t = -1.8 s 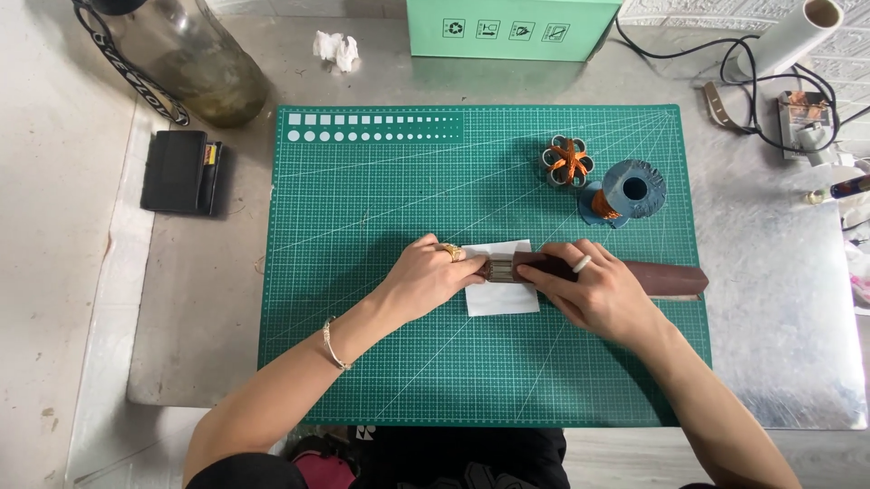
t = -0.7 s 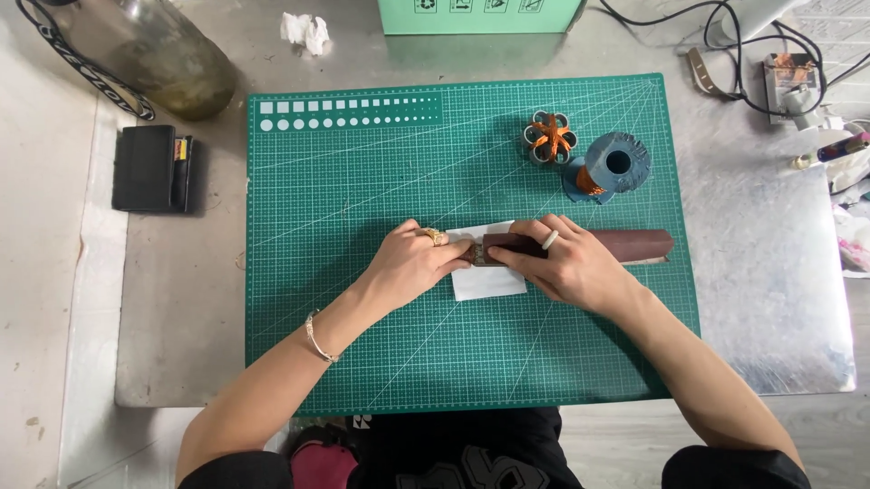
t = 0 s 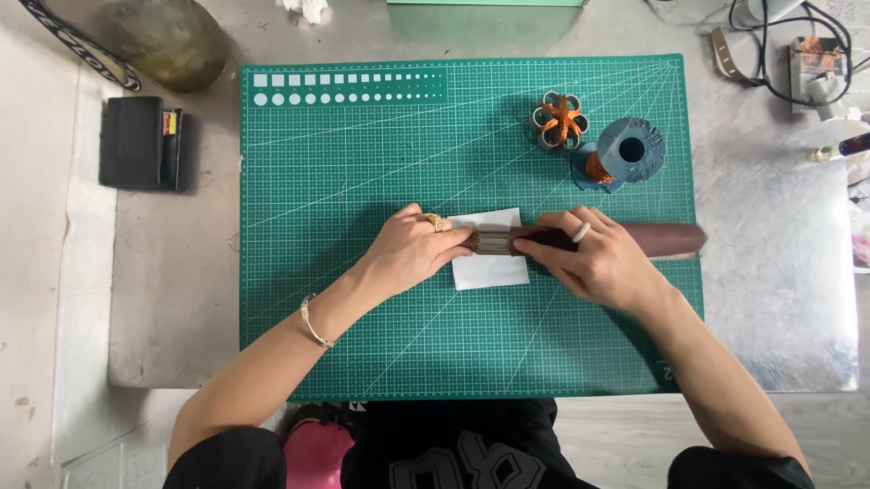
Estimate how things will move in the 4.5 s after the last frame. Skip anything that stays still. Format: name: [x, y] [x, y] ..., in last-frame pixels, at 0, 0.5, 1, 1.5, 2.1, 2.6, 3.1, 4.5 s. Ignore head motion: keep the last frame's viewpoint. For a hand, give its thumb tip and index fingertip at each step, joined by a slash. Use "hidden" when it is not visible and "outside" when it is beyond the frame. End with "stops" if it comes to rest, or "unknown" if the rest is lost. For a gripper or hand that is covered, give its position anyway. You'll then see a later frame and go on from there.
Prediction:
rolled brown sandpaper: [608, 240] [598, 236] [600, 238] [599, 238] [583, 236] [584, 238] [593, 238] [600, 241]
right hand: [539, 251]/[521, 247] [527, 251]/[509, 249] [521, 254]/[506, 248] [526, 253]/[509, 248] [509, 254]/[494, 249] [512, 255]/[496, 251] [516, 254]/[499, 248] [522, 257]/[510, 247]

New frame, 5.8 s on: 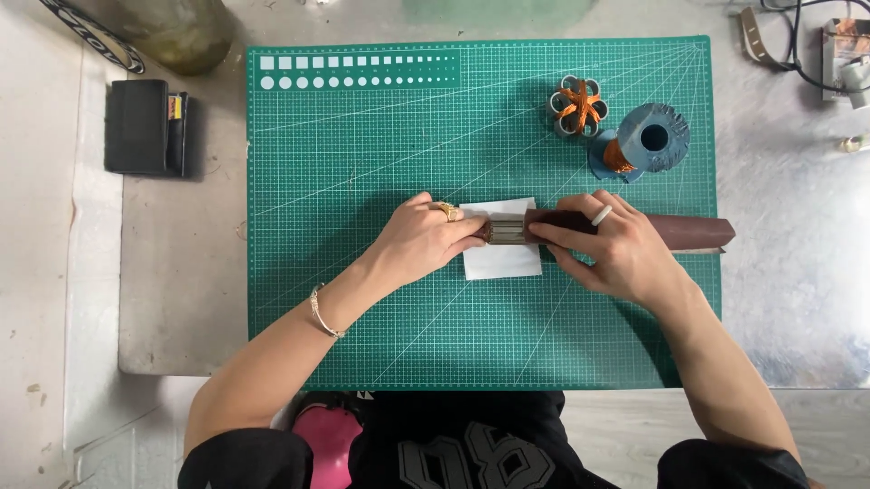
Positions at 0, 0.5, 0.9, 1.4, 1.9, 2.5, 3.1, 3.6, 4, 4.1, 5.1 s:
rolled brown sandpaper: [629, 231] [607, 228] [599, 228] [653, 216] [628, 232] [634, 231] [628, 233] [636, 238] [638, 235] [622, 234] [620, 227]
right hand: [550, 243]/[538, 232] [528, 246]/[515, 241] [522, 247]/[509, 240] [583, 222]/[568, 207] [553, 246]/[540, 238] [554, 244]/[542, 235] [548, 248]/[535, 239] [551, 249]/[539, 241] [551, 249]/[538, 240] [538, 251]/[526, 242] [544, 243]/[532, 238]

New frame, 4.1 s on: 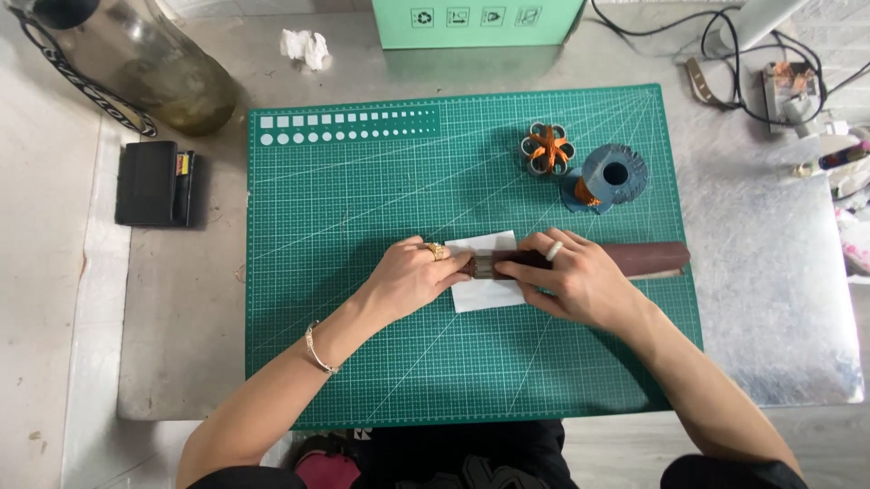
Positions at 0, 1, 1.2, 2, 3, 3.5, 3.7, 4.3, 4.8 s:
rolled brown sandpaper: [591, 261] [590, 254] [596, 254] [588, 259] [570, 258] [566, 257] [585, 260] [579, 262] [583, 268]
right hand: [517, 280]/[506, 273] [523, 273]/[512, 268] [525, 273]/[513, 268] [525, 272]/[510, 268] [502, 276]/[490, 270] [497, 274]/[487, 267] [511, 276]/[500, 267] [505, 280]/[492, 269] [509, 282]/[494, 270]

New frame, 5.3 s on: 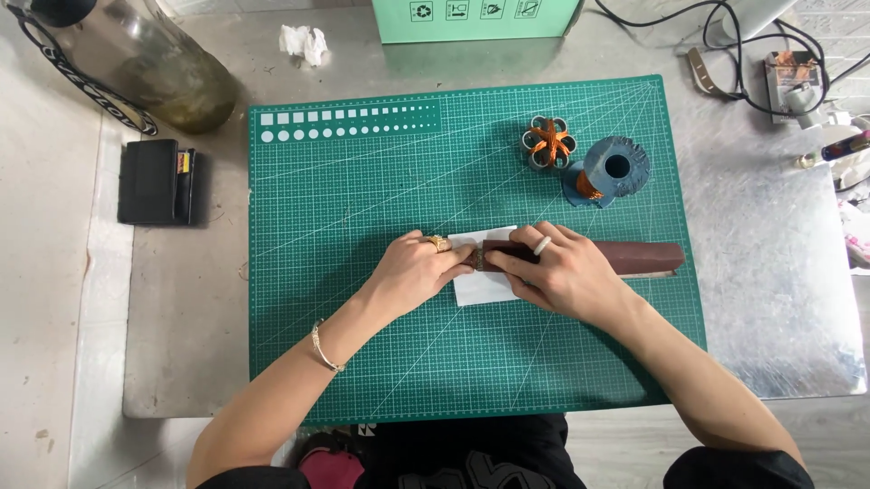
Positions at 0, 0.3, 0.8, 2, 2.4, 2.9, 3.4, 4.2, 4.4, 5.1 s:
right hand: [508, 271]/[495, 261] [515, 273]/[503, 261] [509, 269]/[496, 261] [508, 270]/[498, 262] [515, 270]/[503, 262] [510, 273]/[501, 265] [509, 274]/[500, 268] [526, 271]/[516, 262] [506, 270]/[492, 261] [530, 270]/[516, 259]

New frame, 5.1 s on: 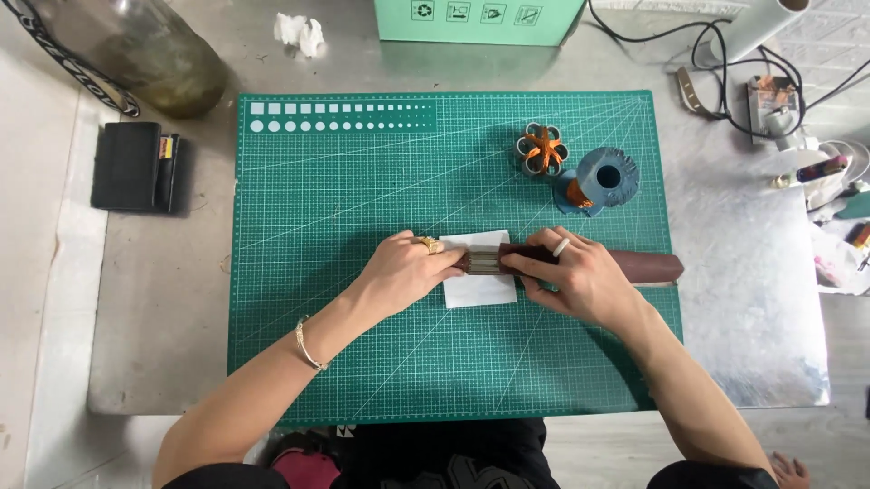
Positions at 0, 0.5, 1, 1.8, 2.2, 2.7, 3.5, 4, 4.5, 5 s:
right hand: [524, 274]/[510, 262] [525, 274]/[513, 263] [521, 274]/[508, 264] [518, 278]/[504, 267] [515, 277]/[503, 266] [510, 275]/[498, 263] [504, 277]/[493, 266] [512, 277]/[500, 266] [513, 278]/[501, 266] [521, 272]/[509, 261]

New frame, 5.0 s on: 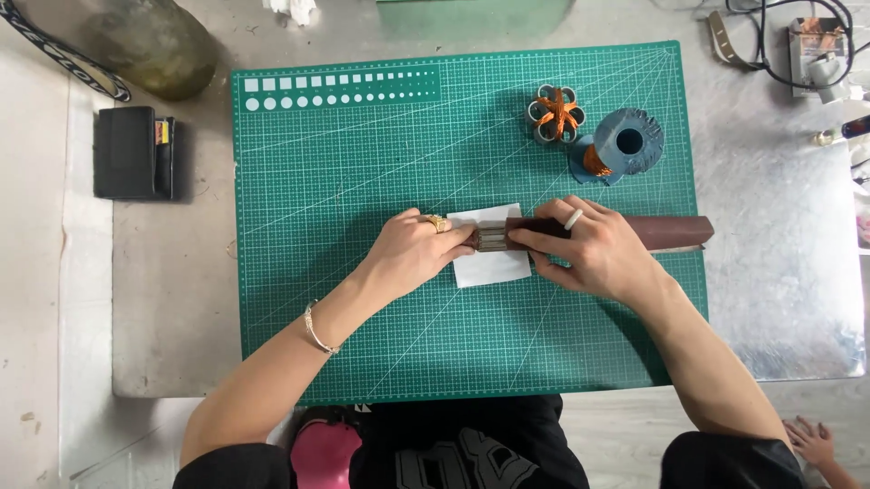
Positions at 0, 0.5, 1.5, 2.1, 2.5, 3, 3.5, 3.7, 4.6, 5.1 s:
rolled brown sandpaper: [609, 232] [608, 236] [608, 237] [596, 233] [598, 234] [596, 233] [589, 237] [603, 239] stops
right hand: [532, 249]/[520, 238] [529, 253]/[512, 241] [526, 253]/[512, 243] [518, 251]/[501, 241] [520, 253]/[505, 242] [518, 251]/[504, 240] [515, 255]/[500, 245] [525, 256]/[512, 244] stops

